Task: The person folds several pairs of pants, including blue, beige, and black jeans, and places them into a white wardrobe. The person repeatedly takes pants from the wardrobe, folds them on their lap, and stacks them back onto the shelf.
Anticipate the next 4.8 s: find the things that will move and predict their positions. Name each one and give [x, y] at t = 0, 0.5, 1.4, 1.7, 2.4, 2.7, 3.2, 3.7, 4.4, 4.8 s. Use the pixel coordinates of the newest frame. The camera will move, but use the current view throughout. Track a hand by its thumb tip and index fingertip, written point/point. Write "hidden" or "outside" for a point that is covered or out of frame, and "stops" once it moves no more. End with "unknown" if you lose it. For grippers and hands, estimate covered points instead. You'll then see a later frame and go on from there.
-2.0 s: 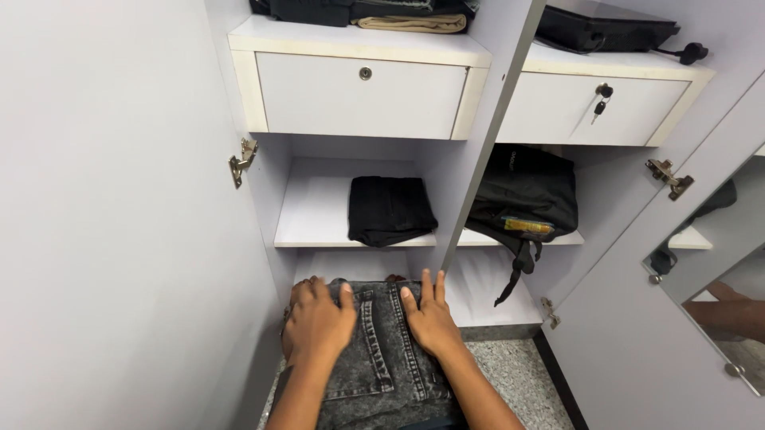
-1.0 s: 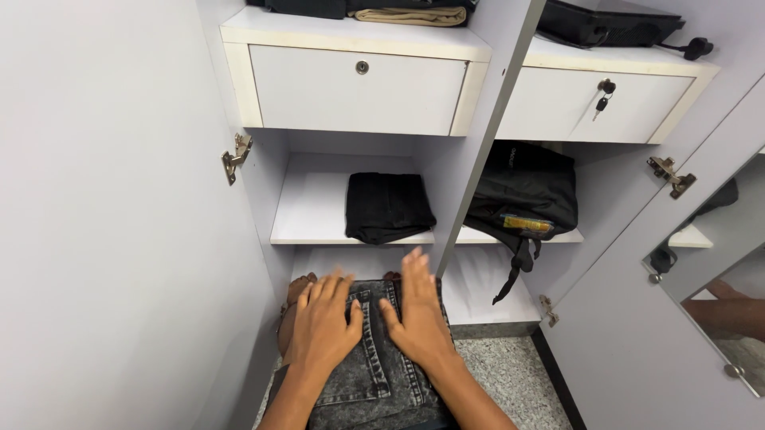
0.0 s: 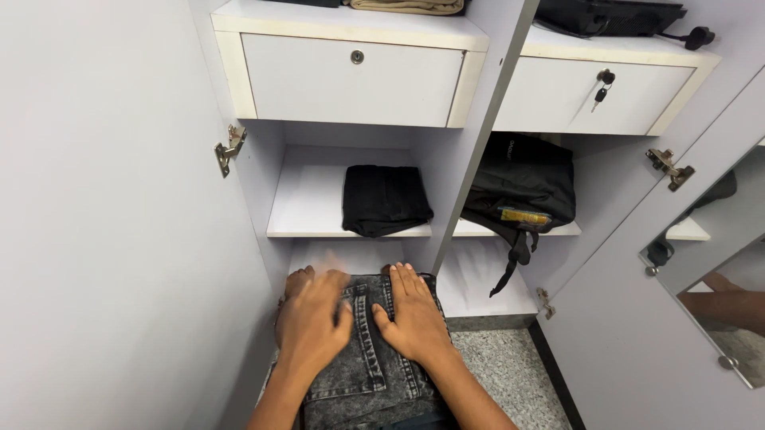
gray acid-wash jeans: [366, 348] [366, 348] [366, 348] [366, 348] [366, 348] [366, 348] [366, 348] [366, 348] [370, 321] [370, 331]
left hand: [339, 294]/[330, 258] [346, 295]/[332, 256] [351, 278]/[349, 226] [360, 320]/[352, 276] [358, 333]/[349, 290] [360, 334]/[350, 290] [343, 317]/[321, 279] [337, 316]/[296, 287] [338, 298]/[307, 274] [330, 306]/[289, 306]
right hand: [378, 306]/[399, 266] [381, 312]/[404, 267] [382, 334]/[401, 289] [381, 335]/[400, 289] [405, 279]/[421, 233] [380, 326]/[401, 278] [380, 325]/[401, 279] [385, 325]/[410, 282] [392, 315]/[417, 278] [384, 320]/[411, 278]

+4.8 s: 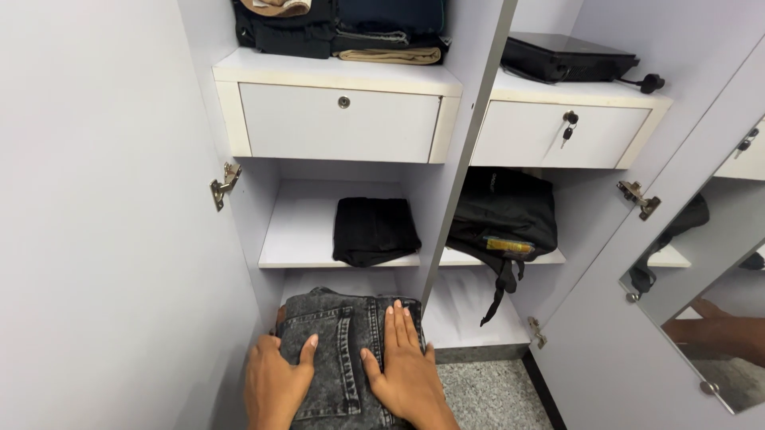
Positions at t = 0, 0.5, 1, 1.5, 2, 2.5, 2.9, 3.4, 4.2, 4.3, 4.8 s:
gray acid-wash jeans: [350, 364] [351, 368] [350, 370] [352, 367] [352, 366] [352, 381] [346, 389] [351, 359] [343, 368] [343, 367] [353, 360]
left hand: [314, 339]/[274, 340] [327, 337]/[292, 322] [319, 345]/[318, 339] [315, 347]/[316, 338] [316, 330]/[322, 317] [318, 343]/[321, 339] [316, 350]/[294, 338] [228, 302]/[287, 319] [311, 361]/[311, 352] [311, 361]/[306, 349] [317, 333]/[306, 331]
right hand: [366, 353]/[394, 311] [371, 351]/[399, 311] [370, 349]/[416, 311] [400, 331]/[416, 318] [433, 301]/[407, 305] [440, 305]/[405, 335] [405, 363]/[407, 344] [421, 351]/[417, 349] [397, 343]/[390, 353] [396, 347]/[392, 353] [403, 346]/[403, 353]

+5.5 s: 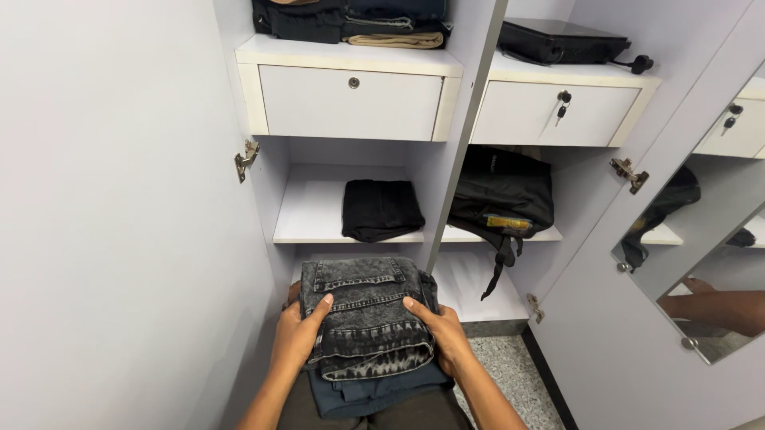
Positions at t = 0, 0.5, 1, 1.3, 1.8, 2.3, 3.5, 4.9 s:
gray acid-wash jeans: [367, 315] [367, 317] [366, 316] [364, 259] [375, 67] outside outside hidden
black jeans: [381, 210] [381, 210] [381, 210] [381, 210] [381, 210] [381, 210] [381, 210] [363, 224]
left hand: [328, 297]/[323, 308] [324, 300]/[322, 314] [330, 302]/[324, 301] [321, 253]/[316, 243] [325, 76]/[294, 44] outside [363, 98]/[360, 89] [347, 247]/[334, 255]
right hand: [408, 299]/[407, 314] [408, 308]/[409, 314] [407, 306]/[408, 304] [414, 256]/[414, 245] [438, 96]/[441, 69] outside [391, 101]/[404, 82] [379, 264]/[393, 256]

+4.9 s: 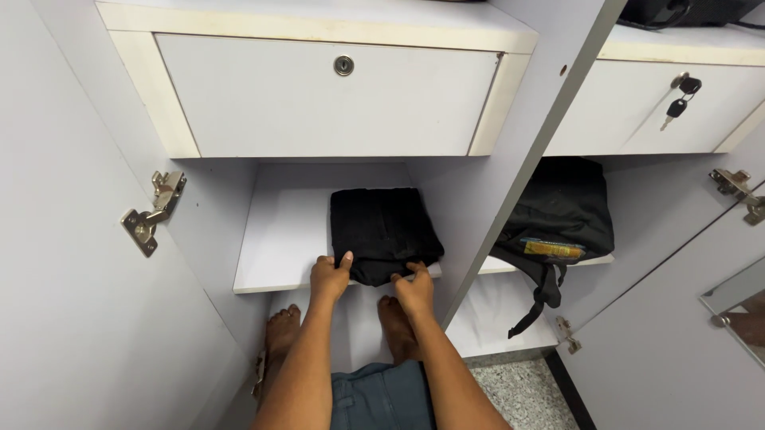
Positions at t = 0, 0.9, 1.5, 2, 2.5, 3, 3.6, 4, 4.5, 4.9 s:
black jeans: [381, 234] [355, 254] [377, 290] outside outside stops
left hand: [351, 253]/[334, 261] [322, 251]/[318, 257] [303, 272]/[296, 256] [311, 367]/[319, 355] [340, 359]/[313, 329] [395, 392]/[383, 355] [340, 374]/[291, 343] [425, 397]/[411, 361] [389, 382]/[371, 346] [419, 417]/[405, 371]
right hand: [394, 274]/[410, 261] [387, 255]/[383, 265] [456, 288]/[441, 274] [494, 421]/[480, 399] [488, 395]/[526, 366] [405, 384]/[416, 337] [418, 376]/[462, 341] [423, 383]/[428, 346] [421, 381]/[427, 350] outside/[461, 387]

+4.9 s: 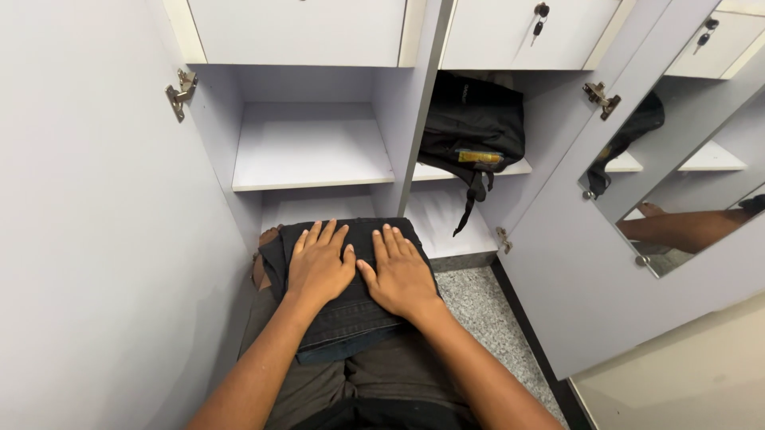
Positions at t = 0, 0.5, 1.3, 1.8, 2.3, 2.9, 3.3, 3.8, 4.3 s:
black jeans: [353, 284] [353, 284] [353, 284] [353, 284] [353, 284] [359, 279] [354, 279] [350, 190] [357, 272]
left hand: [348, 246]/[341, 225] [348, 247]/[344, 238] [338, 237]/[336, 215] [339, 203]/[319, 186] [311, 224]/[303, 225] [315, 231]/[301, 218] [300, 242]/[283, 246] [284, 168]/[273, 138] [265, 304]/[290, 304]
right hand: [363, 261]/[378, 231] [410, 222]/[431, 256] [353, 239]/[367, 218] [352, 239]/[365, 218] [356, 237]/[371, 216] [395, 224]/[400, 226] [396, 231]/[401, 208] [409, 167]/[413, 133] [423, 277]/[418, 269]

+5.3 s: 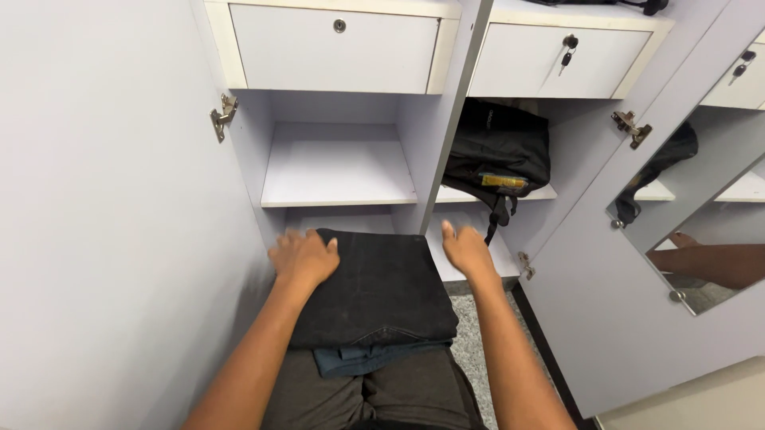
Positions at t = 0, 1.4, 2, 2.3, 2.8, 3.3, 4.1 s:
left hand: [334, 240]/[319, 229] [375, 252]/[371, 234] [374, 253]/[370, 234] [374, 255]/[369, 237] [370, 254]/[366, 238] [368, 252]/[369, 238] [329, 223]/[311, 205]
right hand: [444, 223]/[457, 240] [431, 214]/[444, 167] [430, 227]/[414, 199] [465, 219]/[459, 234] [454, 274]/[463, 286] [414, 251]/[420, 272] [414, 253]/[427, 270]

